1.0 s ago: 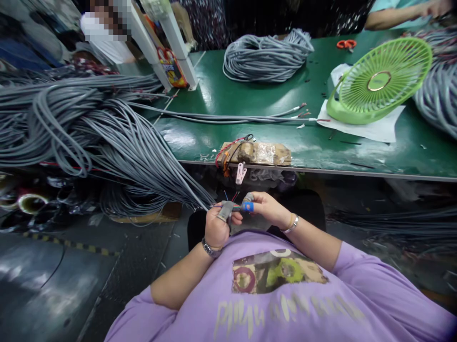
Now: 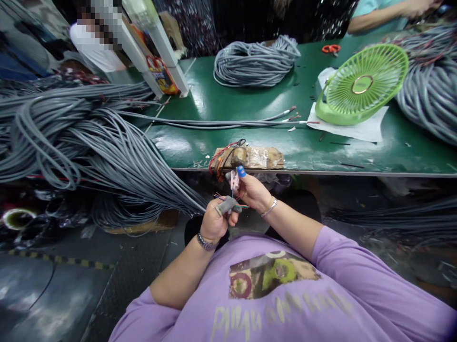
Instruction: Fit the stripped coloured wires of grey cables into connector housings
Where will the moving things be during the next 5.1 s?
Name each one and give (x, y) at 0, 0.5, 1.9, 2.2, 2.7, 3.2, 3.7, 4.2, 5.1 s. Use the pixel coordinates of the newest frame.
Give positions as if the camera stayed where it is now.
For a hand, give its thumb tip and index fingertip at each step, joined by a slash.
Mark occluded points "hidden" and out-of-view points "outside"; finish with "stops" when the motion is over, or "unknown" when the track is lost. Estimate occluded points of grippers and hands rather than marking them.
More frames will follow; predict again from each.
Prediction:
grey cable bunch with stripped coloured wires: (220, 200) (219, 207) (220, 200) (222, 199) (218, 204) (220, 200) (219, 204) (227, 218) (225, 209)
left hand: (235, 199)/(239, 209) (233, 205)/(237, 216) (233, 198)/(236, 206) (234, 197)/(237, 205) (230, 203)/(235, 210) (231, 197)/(234, 203) (230, 202)/(234, 208) (249, 217)/(248, 230) (240, 211)/(243, 218)
right hand: (239, 164)/(229, 177) (246, 166)/(235, 183) (241, 167)/(229, 182) (241, 162)/(231, 178) (244, 165)/(229, 179) (238, 165)/(230, 178) (243, 168)/(232, 184) (231, 211)/(235, 210) (235, 205)/(239, 205)

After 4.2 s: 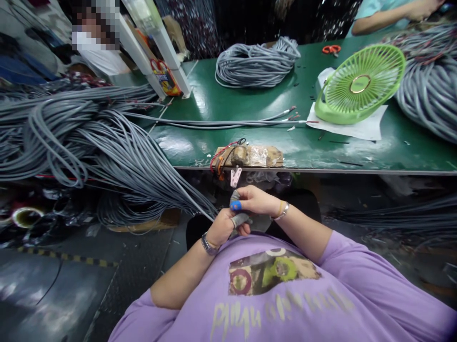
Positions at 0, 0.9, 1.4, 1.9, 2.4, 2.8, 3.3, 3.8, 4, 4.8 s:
grey cable bunch with stripped coloured wires: (227, 214) (225, 206) (220, 205) (224, 206) (218, 203) (222, 206) (221, 206) (221, 198) (222, 194) (222, 198)
left hand: (249, 214)/(248, 226) (240, 208)/(243, 215) (231, 203)/(234, 208) (237, 206)/(241, 213) (226, 200)/(230, 204) (232, 206)/(236, 214) (229, 204)/(234, 211) (233, 199)/(237, 207) (235, 194)/(238, 203) (234, 198)/(238, 207)
right hand: (230, 207)/(235, 206) (235, 201)/(239, 202) (236, 202)/(241, 204) (233, 200)/(238, 201) (234, 203)/(240, 201) (233, 196)/(238, 199) (244, 187)/(248, 190) (239, 167)/(231, 183) (238, 162)/(229, 178) (242, 163)/(229, 177)

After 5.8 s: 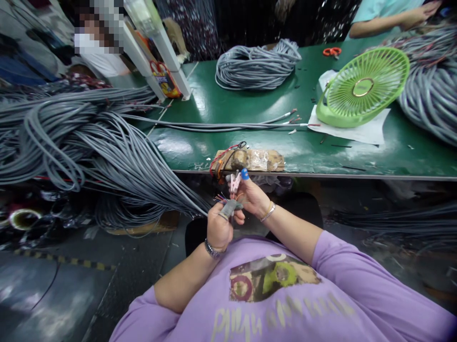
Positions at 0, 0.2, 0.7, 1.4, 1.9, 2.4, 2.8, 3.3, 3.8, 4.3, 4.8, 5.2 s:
left hand: (235, 201)/(238, 207) (231, 204)/(236, 210) (227, 206)/(230, 207) (230, 205)/(231, 210) (232, 203)/(231, 208) (230, 202)/(230, 206) (234, 205)/(232, 211) (232, 206)/(232, 209) (230, 210)/(231, 215) (233, 206)/(235, 217) (227, 204)/(231, 211) (231, 202)/(231, 206)
right hand: (243, 166)/(232, 179) (247, 168)/(233, 180) (239, 170)/(230, 182) (239, 172)/(231, 180) (238, 171)/(233, 181) (238, 171)/(232, 179) (238, 171)/(232, 179) (244, 171)/(233, 181) (235, 202)/(236, 203) (237, 203)/(239, 204) (240, 198)/(241, 201) (242, 169)/(230, 183)

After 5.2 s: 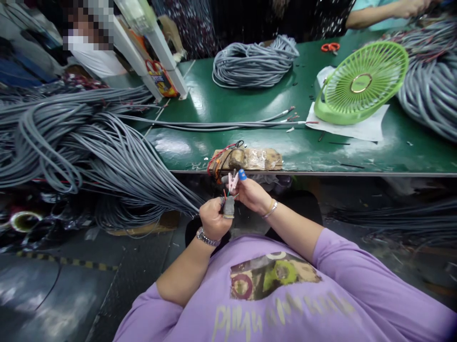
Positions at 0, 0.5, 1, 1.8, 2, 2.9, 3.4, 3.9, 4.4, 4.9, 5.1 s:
grey cable bunch with stripped coloured wires: (224, 199) (225, 200) (218, 206) (223, 201) (216, 203) (209, 216) (213, 217) hidden hidden hidden hidden
three grey cables with stripped ends: (216, 125) (216, 125) (216, 125) (216, 125) (216, 125) (216, 125) (216, 125) (216, 125) (216, 125) (222, 131) (222, 132)
left hand: (228, 202)/(229, 206) (231, 202)/(231, 210) (227, 205)/(225, 206) (230, 201)/(227, 205) (225, 202)/(224, 205) (221, 215)/(224, 217) (226, 220)/(227, 219) (219, 192)/(222, 185) (267, 131)/(269, 122) (262, 132)/(263, 122) (258, 129)/(259, 118)
right hand: (239, 169)/(228, 183) (240, 166)/(228, 178) (239, 170)/(228, 183) (238, 167)/(228, 179) (242, 170)/(229, 183) (261, 195)/(256, 201) (260, 201)/(257, 204) (283, 155)/(290, 164) (282, 154)/(288, 163) (284, 155)/(283, 159) (284, 155)/(284, 160)

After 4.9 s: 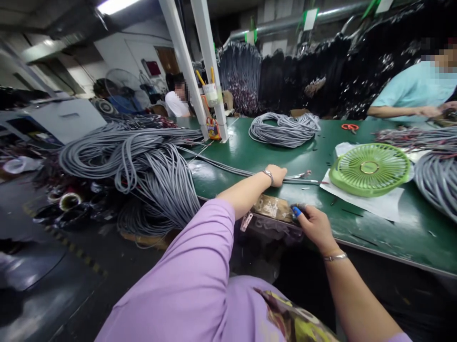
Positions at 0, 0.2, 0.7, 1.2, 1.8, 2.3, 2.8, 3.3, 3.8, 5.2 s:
three grey cables with stripped ends: (246, 174) (247, 174) (250, 174) (234, 278) (221, 251) (228, 260) (210, 239) (217, 250) (221, 246) (221, 247)
left hand: (279, 183)/(282, 175) (277, 181)/(279, 172) (261, 182)/(251, 186) (248, 291)/(247, 293) (233, 259)/(230, 269) (238, 275)/(236, 268) (219, 242)/(229, 241) (232, 252)/(234, 246) (236, 253)/(234, 261) (240, 255)/(237, 260)
right hand: (295, 210)/(294, 212) (295, 210)/(295, 213) (294, 210)/(298, 217) (295, 211)/(294, 210) (237, 261)/(234, 253) (238, 260)/(239, 262) (250, 259)/(251, 246) (237, 251)/(238, 242) (238, 249)/(238, 241) (236, 248)/(242, 247)

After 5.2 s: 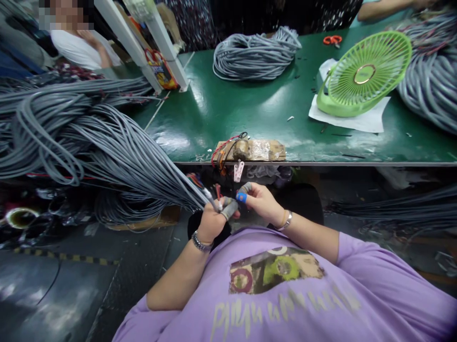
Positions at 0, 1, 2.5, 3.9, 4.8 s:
three grey cables with stripped ends: (218, 205) (213, 204) (220, 193) (216, 197) (216, 199)
left hand: (239, 205)/(237, 211) (229, 199)/(231, 205) (240, 193)/(237, 204) (235, 193)/(233, 205) (235, 194)/(234, 206)
right hand: (234, 199)/(240, 198) (236, 203)/(240, 203) (242, 160)/(234, 174) (244, 164)/(235, 176) (247, 157)/(232, 171)

